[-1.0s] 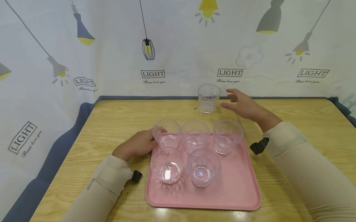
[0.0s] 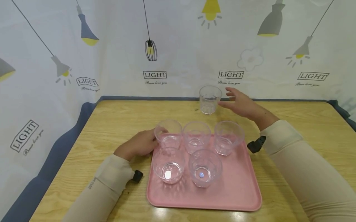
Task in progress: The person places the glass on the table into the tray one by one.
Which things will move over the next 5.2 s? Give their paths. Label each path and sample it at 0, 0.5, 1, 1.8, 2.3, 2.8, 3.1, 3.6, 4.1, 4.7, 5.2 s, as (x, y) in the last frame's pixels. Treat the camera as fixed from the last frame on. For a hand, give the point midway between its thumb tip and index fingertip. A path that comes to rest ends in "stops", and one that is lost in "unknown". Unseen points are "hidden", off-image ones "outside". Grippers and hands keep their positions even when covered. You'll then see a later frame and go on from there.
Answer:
clear glass cup: (210, 100) (210, 100) (210, 100) (210, 100) (210, 100) (209, 100) (209, 101) (209, 101) (211, 104) (225, 103) (238, 105)

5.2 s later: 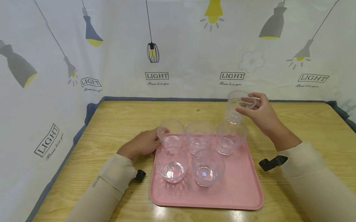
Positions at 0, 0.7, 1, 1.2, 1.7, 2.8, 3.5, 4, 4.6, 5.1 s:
clear glass cup: (239, 107) (250, 119) (252, 121) (253, 122) (257, 121) (263, 133) (260, 140) (256, 145) (248, 152) (244, 161)
right hand: (240, 101) (250, 112) (252, 116) (253, 116) (258, 115) (260, 125) (257, 134) (255, 139) (248, 147) (243, 156)

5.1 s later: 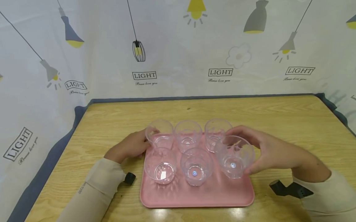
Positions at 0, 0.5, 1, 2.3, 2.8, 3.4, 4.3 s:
clear glass cup: (234, 156) (233, 163) (232, 165) (231, 164) (230, 164) (229, 167) (229, 167)
right hand: (233, 151) (230, 158) (229, 159) (228, 158) (229, 158) (228, 161) (227, 163)

